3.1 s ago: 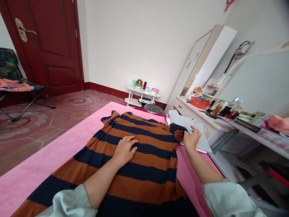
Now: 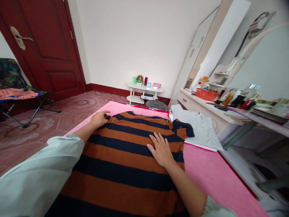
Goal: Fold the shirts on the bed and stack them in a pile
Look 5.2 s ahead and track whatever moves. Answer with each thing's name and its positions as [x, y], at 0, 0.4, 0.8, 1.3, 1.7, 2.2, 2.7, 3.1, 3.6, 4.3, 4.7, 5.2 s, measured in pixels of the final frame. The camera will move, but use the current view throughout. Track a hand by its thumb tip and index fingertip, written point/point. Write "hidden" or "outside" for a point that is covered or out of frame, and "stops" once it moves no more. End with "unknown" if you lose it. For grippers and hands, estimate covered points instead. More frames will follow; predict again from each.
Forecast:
brown and navy striped shirt: [133, 154] [137, 161] [130, 151] [134, 155] [130, 177] [130, 185] [132, 189] [131, 190] [132, 195] [133, 193] [133, 186] [128, 167]
left hand: [108, 119]/[109, 113] [123, 156]/[121, 159] [103, 108]/[104, 103] [127, 129]/[122, 122] [142, 157]/[139, 143] [142, 156]/[139, 143] [142, 157]/[139, 144] outside outside outside [128, 166]/[127, 150] [98, 136]/[100, 131]

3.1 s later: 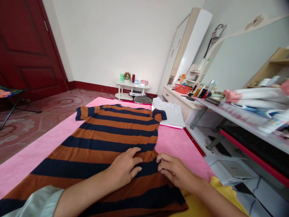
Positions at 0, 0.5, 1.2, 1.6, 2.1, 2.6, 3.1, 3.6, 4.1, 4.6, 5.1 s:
brown and navy striped shirt: [116, 148] [117, 149] [117, 148] [118, 147] [116, 142] [116, 140] [119, 146] [116, 147] [125, 146] [131, 144] [131, 136]
left hand: [140, 168]/[143, 160] [145, 191]/[145, 193] [159, 186]/[162, 177] [115, 140]/[115, 131] [89, 122]/[91, 119] [101, 106]/[100, 107] [91, 141]/[91, 130] [51, 177]/[38, 181] [93, 195]/[101, 184] [126, 138]/[124, 131] [127, 136]/[124, 126]
right hand: [162, 169]/[160, 174] [173, 179]/[172, 180] [189, 197]/[184, 198] [166, 177]/[159, 172] [118, 137]/[118, 129] [118, 137]/[118, 128] [122, 136]/[121, 129] [122, 120]/[123, 116] [126, 113]/[128, 110] [129, 120]/[129, 115] [127, 111]/[127, 110]

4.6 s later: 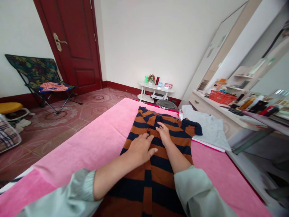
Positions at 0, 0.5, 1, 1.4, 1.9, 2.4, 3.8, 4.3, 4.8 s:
brown and navy striped shirt: [158, 157] [157, 147] [157, 146] [155, 143] [151, 141] [156, 152] [162, 164] [162, 159] [159, 156]
left hand: [157, 152]/[153, 141] [155, 146]/[151, 134] [152, 146]/[150, 132] [146, 137]/[149, 134] [143, 138]/[148, 134] [139, 137]/[146, 129] outside [156, 156]/[158, 148] [153, 154]/[158, 151]
right hand: [156, 127]/[157, 121] [155, 117]/[154, 115] [161, 120]/[163, 117] [143, 117]/[141, 114] [141, 112]/[144, 109] [151, 125]/[153, 120] outside unknown

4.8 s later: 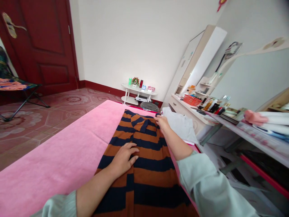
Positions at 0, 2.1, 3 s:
brown and navy striped shirt: [142, 157] [136, 155] [133, 162]
left hand: [136, 156]/[141, 152] [130, 125]/[132, 122] [127, 181]/[128, 184]
right hand: [153, 118]/[152, 116] outside outside

